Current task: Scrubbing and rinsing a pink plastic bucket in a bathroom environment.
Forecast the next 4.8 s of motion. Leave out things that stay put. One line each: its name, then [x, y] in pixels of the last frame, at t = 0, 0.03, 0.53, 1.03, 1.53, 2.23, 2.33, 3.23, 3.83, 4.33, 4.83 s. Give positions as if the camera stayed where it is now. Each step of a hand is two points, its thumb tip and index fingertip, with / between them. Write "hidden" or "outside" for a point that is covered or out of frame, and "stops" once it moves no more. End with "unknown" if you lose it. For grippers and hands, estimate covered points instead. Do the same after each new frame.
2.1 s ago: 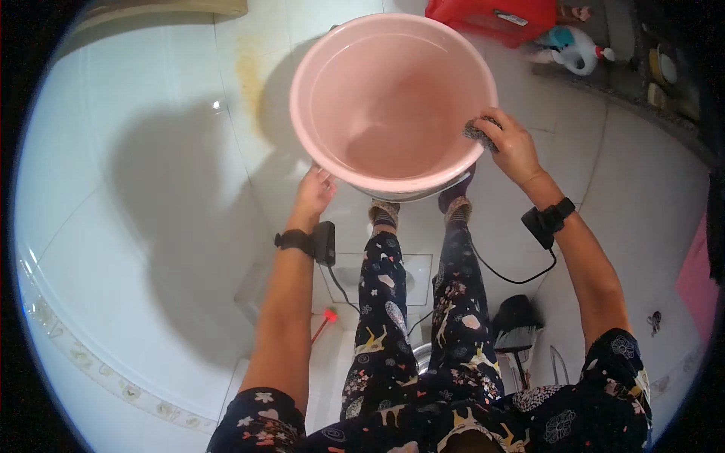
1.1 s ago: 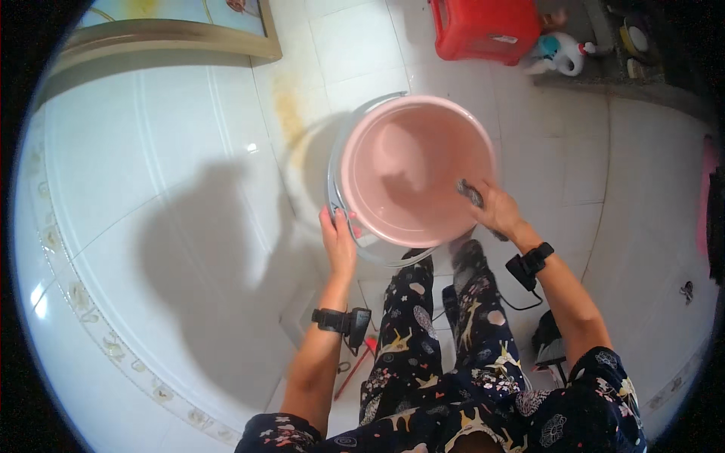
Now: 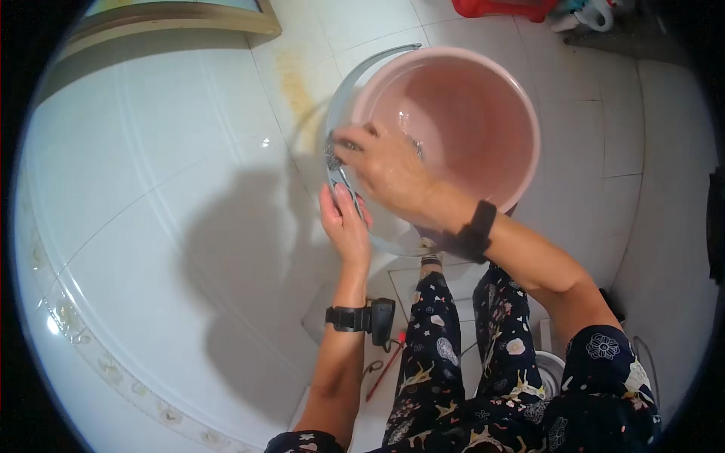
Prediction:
pink plastic bucket with grey handle: [442, 138] [443, 137] [458, 135] [455, 137] [458, 138] [458, 142] [456, 142] [449, 150] [456, 145] [454, 147] [460, 144]
steel wool scrubber: [338, 148] [342, 137] [382, 58] [369, 71] [381, 55] [353, 185] [369, 170] [361, 161] [367, 138] [372, 178] [367, 182]
left hand: [339, 185]/[350, 191] [339, 185]/[349, 192] [353, 189]/[357, 187] [356, 190]/[356, 183] [356, 186]/[360, 185] [330, 189]/[355, 192] [329, 186]/[353, 190] [339, 182]/[360, 192] [347, 180]/[371, 183] [342, 181]/[367, 185] [344, 186]/[372, 175]
right hand: [361, 157]/[345, 144] [363, 155]/[347, 142] [388, 86]/[379, 65] [382, 90]/[382, 77] [388, 76]/[387, 63] [375, 201]/[364, 183] [388, 189]/[380, 175] [380, 190]/[365, 172] [387, 159]/[370, 147] [382, 191]/[380, 183] [371, 186]/[370, 174]

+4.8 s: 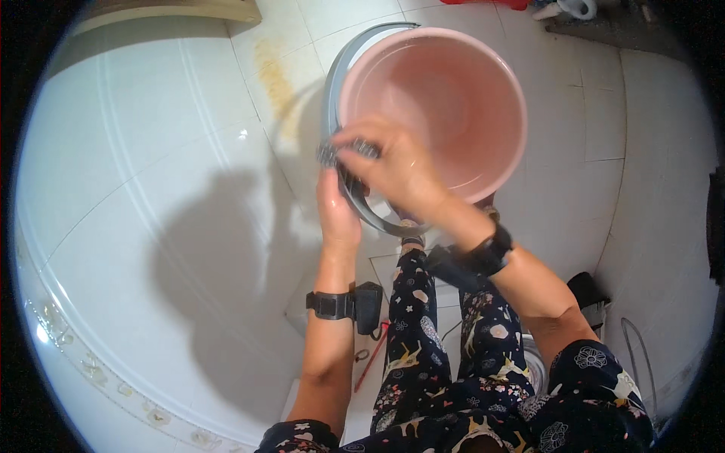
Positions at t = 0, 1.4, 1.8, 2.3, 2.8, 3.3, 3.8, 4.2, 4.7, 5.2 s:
pink plastic bucket with grey handle: [432, 116] [444, 121] [447, 121] [449, 123] [446, 124] [445, 128] [457, 136] [454, 152] [458, 153] [461, 150]
steel wool scrubber: [342, 152] [404, 226] [413, 233] [419, 233] [397, 235] [387, 234] [427, 233] [401, 241] [397, 241] [375, 222]
left hand: [319, 161]/[346, 149] [318, 155]/[344, 148] [333, 147]/[345, 151] [332, 148]/[346, 151] [330, 146]/[343, 147] [327, 147]/[340, 149] [348, 147]/[358, 150] [358, 156]/[368, 158] stops
right hand: [346, 156]/[344, 145] [407, 233]/[410, 227] [419, 234]/[416, 226] [428, 245]/[424, 234] [405, 242]/[401, 229] [395, 237]/[387, 228] [433, 246]/[428, 235] [408, 247]/[400, 239] [405, 248]/[396, 243] [379, 234]/[370, 227]

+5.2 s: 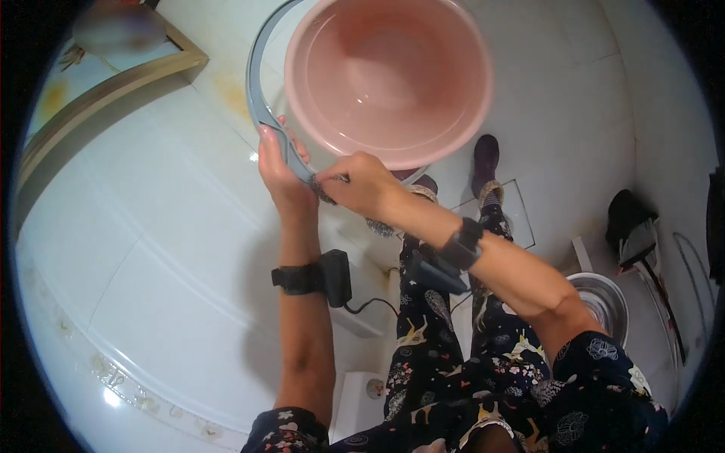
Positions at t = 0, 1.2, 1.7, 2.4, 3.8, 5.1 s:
steel wool scrubber: [324, 187] [374, 201] [424, 176] [432, 172] [373, 193] [411, 177]
left hand: [264, 129]/[287, 121] [261, 131]/[285, 118] [314, 144]/[302, 124] [366, 177]/[375, 178] [338, 178]/[356, 160] [332, 180]/[355, 163]
right hand: [329, 198]/[324, 194] [392, 204]/[387, 197] [432, 181]/[427, 174] [432, 178]/[426, 172] [377, 194]/[376, 187] [416, 172]/[415, 165]

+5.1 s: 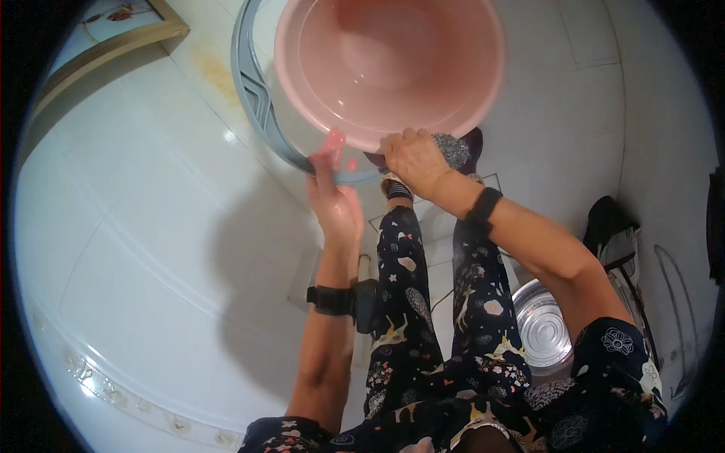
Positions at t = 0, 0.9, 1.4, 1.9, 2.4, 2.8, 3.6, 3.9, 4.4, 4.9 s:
pink plastic bucket with grey handle: [389, 54] [392, 43] [391, 47] [387, 51] [395, 48] [396, 44] [402, 81] [364, 61] [319, 31] [349, 27]
steel wool scrubber: [391, 164] [356, 128] [254, 117] [292, 95] [340, 73] [376, 60] [525, 122] [418, 141] [377, 82] [372, 56]
left hand: [308, 160]/[334, 144] [239, 112]/[260, 96] [242, 122]/[269, 106] [247, 127]/[277, 110] [265, 130]/[284, 114] [251, 123]/[284, 102] [411, 230]/[390, 184] [353, 164]/[341, 109] [187, 69]/[197, 64] [225, 86]/[239, 81]
right hand: [397, 159]/[396, 152] [348, 125]/[352, 126] [259, 113]/[265, 115] [275, 130]/[278, 124] [266, 116]/[272, 105] [373, 57]/[377, 58] [516, 142]/[510, 108] [406, 191]/[391, 134] [363, 95]/[377, 72] [378, 57]/[378, 41]

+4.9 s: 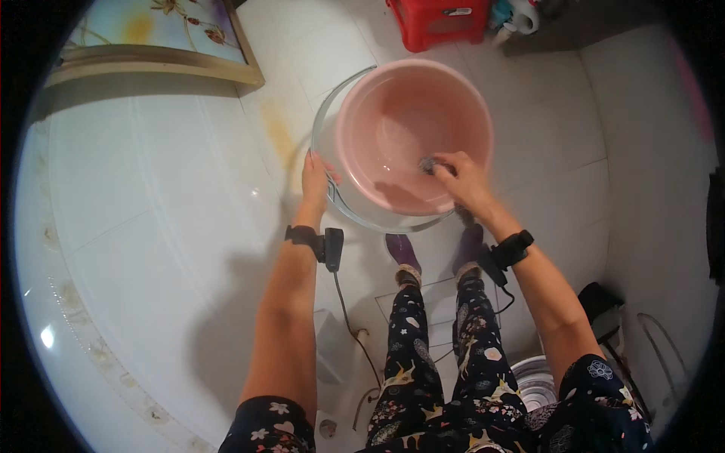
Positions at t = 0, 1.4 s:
steel wool scrubber: [433, 166] [357, 80]
left hand: [316, 151]/[323, 151] [327, 182]/[333, 173]
right hand: [438, 169]/[437, 157] [357, 78]/[363, 78]

